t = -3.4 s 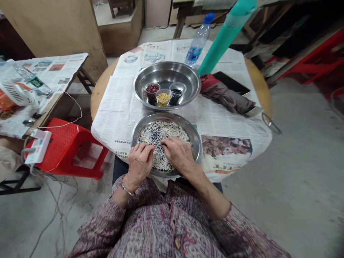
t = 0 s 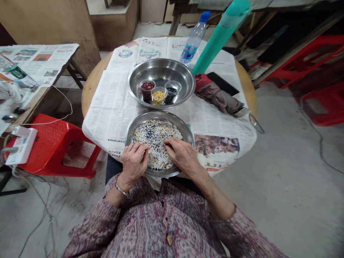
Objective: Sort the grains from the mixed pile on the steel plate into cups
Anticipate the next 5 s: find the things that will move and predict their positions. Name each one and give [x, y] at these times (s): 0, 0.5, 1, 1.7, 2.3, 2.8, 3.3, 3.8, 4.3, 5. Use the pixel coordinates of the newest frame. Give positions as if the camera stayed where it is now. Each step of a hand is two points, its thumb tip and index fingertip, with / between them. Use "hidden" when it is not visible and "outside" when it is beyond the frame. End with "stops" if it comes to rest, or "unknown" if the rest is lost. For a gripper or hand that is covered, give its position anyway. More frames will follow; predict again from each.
pinch of yellow beans: hidden hidden hidden hidden [165, 143] [157, 143] [162, 146] [161, 147] [162, 149] [162, 150]
pinch of yellow beans: hidden hidden [163, 148] [169, 144] [170, 143] [169, 143] [169, 145] [171, 145] [170, 147] [167, 151]
left hand: [147, 150]/[150, 149] [147, 150]/[149, 149] [147, 150]/[150, 150] [153, 149]/[155, 150] [164, 144]/[163, 146] [156, 144]/[158, 145] [162, 145]/[164, 147] [161, 149]/[164, 151] [160, 150]/[163, 151] [161, 152]/[163, 153]
right hand: [167, 145]/[163, 145] [165, 145]/[162, 146] [164, 149]/[160, 151] [172, 146]/[169, 148] [174, 145]/[169, 145] [172, 145]/[168, 145] [171, 145]/[168, 146] [173, 146]/[171, 147] [172, 147]/[169, 148] [169, 153]/[164, 154]

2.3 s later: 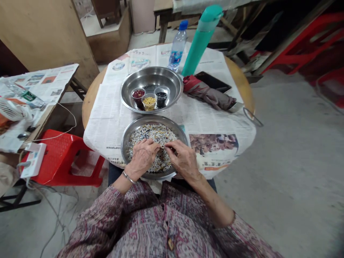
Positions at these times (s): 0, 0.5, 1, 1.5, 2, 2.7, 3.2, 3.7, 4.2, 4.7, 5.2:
pinch of yellow beans: [160, 147] [151, 147] [155, 150] [155, 151] [156, 153] [158, 154] [155, 153] [156, 155] [152, 149] [140, 103] hidden
pinch of yellow beans: [164, 146] [163, 147] [164, 148] [164, 148] [163, 150] [160, 154] [163, 150] [160, 145] [156, 145] [158, 145] [161, 135]
left hand: [159, 148]/[159, 150] [150, 148]/[152, 149] [154, 149]/[157, 151] [155, 153]/[158, 155] [155, 154]/[157, 155] [156, 156]/[158, 157] [155, 155]/[156, 158] [155, 156]/[157, 158] [152, 150]/[153, 152] [139, 105]/[142, 105] [139, 124]/[142, 123]
right hand: [168, 147]/[163, 148] [166, 148]/[163, 149] [165, 148]/[163, 150] [166, 149]/[164, 150] [164, 151]/[162, 152] [162, 156]/[158, 157] [164, 151]/[162, 151] [160, 147]/[159, 147] [157, 145]/[156, 146] [159, 145]/[159, 146] [161, 136]/[160, 137]

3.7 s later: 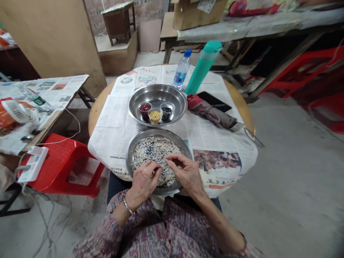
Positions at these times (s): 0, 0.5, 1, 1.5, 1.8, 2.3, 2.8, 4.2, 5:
pinch of yellow beans: [161, 168] [158, 162] [148, 116] hidden hidden hidden hidden hidden hidden
pinch of yellow beans: [166, 158] [163, 158] [164, 158] [167, 148] [160, 120] hidden hidden hidden hidden
left hand: [160, 169]/[162, 171] [157, 162]/[159, 164] [146, 118]/[149, 118] [146, 135]/[148, 135] [144, 150]/[148, 150] [148, 154]/[150, 153] [164, 157]/[166, 155] [163, 153]/[168, 152] [159, 169]/[160, 170]
right hand: [166, 160]/[165, 160] [163, 159]/[162, 159] [166, 158]/[164, 159] [168, 149]/[167, 151] [162, 120]/[159, 119] [169, 150]/[166, 150] [169, 169]/[165, 169] stops

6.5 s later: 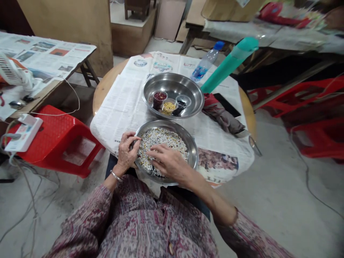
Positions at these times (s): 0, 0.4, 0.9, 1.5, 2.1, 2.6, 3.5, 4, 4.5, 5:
right hand: [152, 159]/[145, 156] [174, 141]/[169, 141] [154, 170]/[150, 170] [170, 143]/[166, 143] [163, 141]/[160, 142] [166, 143]/[167, 144] [159, 143]/[159, 144] [159, 143]/[158, 144] [165, 143]/[161, 142] [162, 148]/[161, 151]

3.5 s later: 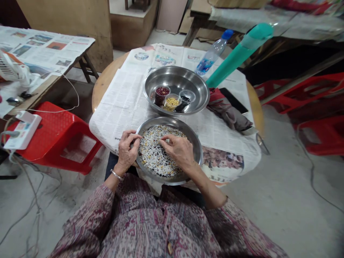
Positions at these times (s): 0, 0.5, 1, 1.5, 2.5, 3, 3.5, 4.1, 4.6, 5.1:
small handful of picked grains: [161, 140] [160, 141] [165, 139] [163, 144] [179, 145] [179, 143] [175, 149] [180, 153] stops
right hand: [161, 141]/[161, 142] [161, 141]/[160, 142] [167, 141]/[163, 140] [164, 146]/[163, 149] [181, 145]/[178, 145] [179, 143]/[176, 146] [175, 147]/[174, 152] [177, 149]/[185, 155] [186, 151]/[187, 155] [184, 141]/[181, 149]

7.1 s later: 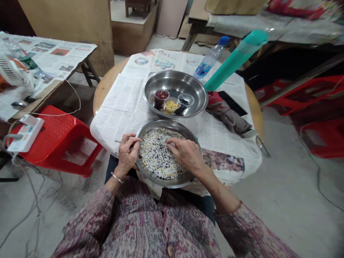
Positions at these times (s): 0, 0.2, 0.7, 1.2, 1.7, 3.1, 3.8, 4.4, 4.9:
small handful of picked grains: [167, 143] [164, 145] [161, 145] [156, 142] [155, 142] [170, 153] [181, 149] stops
right hand: [168, 145]/[166, 143] [165, 146]/[162, 144] [162, 146]/[161, 146] [157, 146]/[156, 139] [156, 146]/[155, 140] [172, 156]/[166, 155] [182, 143]/[176, 144] [191, 135]/[180, 139] [188, 135]/[181, 144]

